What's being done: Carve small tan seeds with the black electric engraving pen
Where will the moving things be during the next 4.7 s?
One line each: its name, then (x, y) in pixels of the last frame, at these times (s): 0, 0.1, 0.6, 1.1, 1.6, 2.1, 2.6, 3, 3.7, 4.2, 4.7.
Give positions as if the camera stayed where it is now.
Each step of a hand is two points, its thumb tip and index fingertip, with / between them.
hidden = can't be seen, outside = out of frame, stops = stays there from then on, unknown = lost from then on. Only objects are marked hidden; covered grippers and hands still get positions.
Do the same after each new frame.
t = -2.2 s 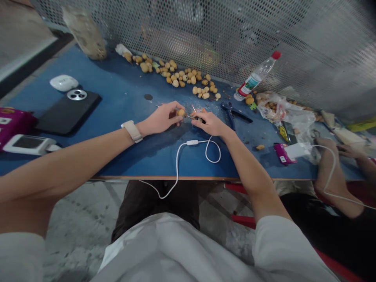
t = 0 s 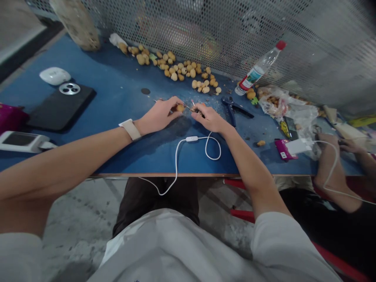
black electric engraving pen: (200, 113) (200, 113) (199, 112) (199, 112) (199, 113) (199, 113) (199, 112) (199, 113) (199, 114) (200, 121) (199, 121)
left hand: (179, 112)/(182, 107) (179, 112)/(182, 106) (179, 112)/(183, 107) (179, 113)/(182, 107) (179, 113)/(183, 107) (179, 112)/(181, 106) (180, 113)/(182, 107) (179, 113)/(182, 107) (179, 113)/(182, 108) (177, 109)/(179, 104) (171, 107)/(172, 109)
right hand: (189, 114)/(193, 115) (189, 114)/(193, 115) (190, 113)/(194, 116) (189, 113)/(194, 116) (189, 113)/(194, 116) (189, 114)/(193, 116) (190, 113)/(195, 116) (189, 114)/(194, 116) (188, 114)/(192, 117) (188, 137)/(199, 125) (187, 140)/(198, 125)

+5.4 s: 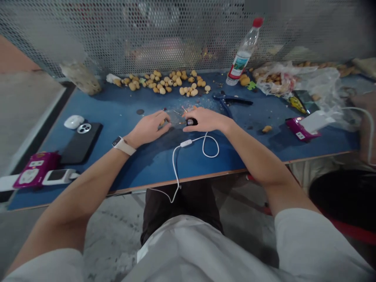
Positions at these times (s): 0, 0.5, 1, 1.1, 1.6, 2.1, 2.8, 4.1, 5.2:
black electric engraving pen: (192, 122) (208, 118) stops
small tan seed: hidden hidden hidden (162, 112) hidden hidden hidden (165, 114) (155, 101)
dark blue cutting pliers: (229, 102) (229, 102) (226, 96) (223, 91) (169, 110) (169, 111) (172, 113) (183, 113) (183, 109)
left hand: (169, 125)/(168, 124) (160, 120)/(161, 113) (166, 118)/(168, 110) (165, 116)/(163, 109) (165, 109)/(159, 109) (163, 111)/(157, 112) (164, 113)/(154, 118) (164, 108)/(168, 121) (154, 102)/(160, 98)
right hand: (180, 133)/(190, 127) (208, 101)/(214, 98) (221, 100)/(230, 91) (216, 97)/(222, 87) (173, 122)/(169, 108) (175, 123)/(169, 107) (174, 126)/(170, 109) (183, 125)/(175, 104) (178, 118)/(176, 104)

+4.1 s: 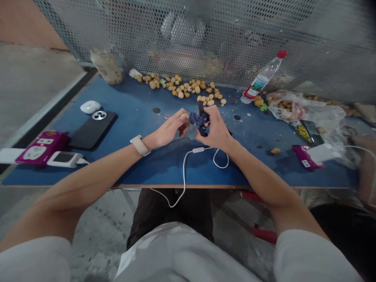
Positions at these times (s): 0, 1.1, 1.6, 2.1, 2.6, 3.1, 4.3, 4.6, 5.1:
small tan seed: (184, 118) (178, 103) (183, 111) (185, 113) (185, 113) (187, 110) (185, 114) stops
dark blue cutting pliers: (200, 120) (202, 116) (197, 117) (196, 118) (196, 118) (205, 113) (198, 118) stops
left hand: (187, 112)/(185, 124) (179, 104)/(182, 101) (188, 113)/(190, 112) (189, 115)/(191, 116) (190, 116)/(188, 118) (190, 115)/(190, 107) (189, 118)/(190, 112) stops
right hand: (196, 130)/(192, 109) (193, 123)/(193, 110) (189, 127)/(192, 111) (187, 128)/(192, 115) (187, 129)/(192, 118) (195, 124)/(199, 107) (188, 130)/(193, 115) (189, 130)/(195, 116) (191, 127)/(195, 115)

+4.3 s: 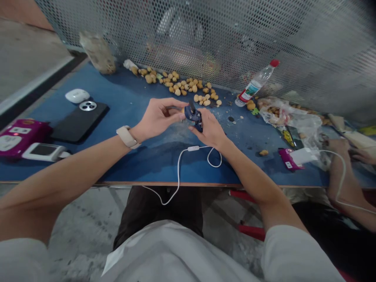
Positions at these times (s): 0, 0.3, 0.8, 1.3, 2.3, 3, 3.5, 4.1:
left hand: (187, 116)/(188, 110) (188, 117)/(187, 110) (188, 118)/(190, 109) (190, 119)/(187, 113) (188, 123)/(178, 120) (187, 119)/(181, 117) (187, 123)/(173, 122) (183, 123)/(174, 123)

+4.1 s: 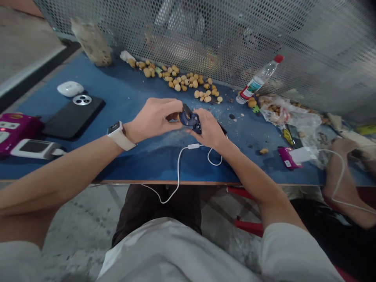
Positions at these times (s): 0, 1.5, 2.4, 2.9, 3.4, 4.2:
black electric engraving pen: (223, 129) (223, 129) (223, 129) (223, 129) (223, 129) (212, 118)
dark blue cutting pliers: (190, 119) (192, 118) (241, 88) (245, 104) (239, 121) (242, 122)
left hand: (184, 120)/(174, 120) (183, 118)/(175, 117) (176, 111)/(174, 107) (172, 107)/(171, 100) (173, 114)/(174, 108) (154, 105)/(159, 106)
right hand: (182, 131)/(186, 116) (181, 130)/(187, 112) (230, 90)/(226, 89) (236, 113)/(247, 104) (228, 113)/(238, 102) (205, 121)/(210, 120)

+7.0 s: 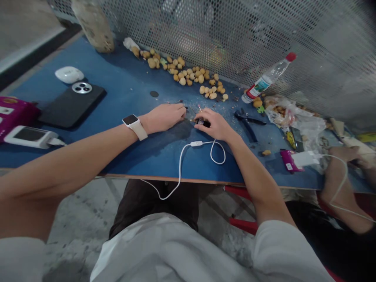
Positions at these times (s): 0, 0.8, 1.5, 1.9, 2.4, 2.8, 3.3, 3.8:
black electric engraving pen: (203, 122) (203, 122) (202, 124) (205, 128) (202, 133) (201, 130) (204, 120) (203, 123)
left hand: (181, 116)/(181, 118) (181, 115)/(182, 116) (184, 119)/(184, 120) (177, 116)/(183, 112) (183, 118)/(182, 108) (181, 116)/(181, 116) (183, 115)/(182, 111) (182, 120)/(185, 114)
right hand: (193, 126)/(192, 122) (192, 125)/(192, 121) (191, 128)/(191, 124) (193, 137)/(198, 132) (191, 145)/(199, 142) (190, 145)/(199, 139) (193, 122)/(197, 124) (191, 125)/(196, 128)

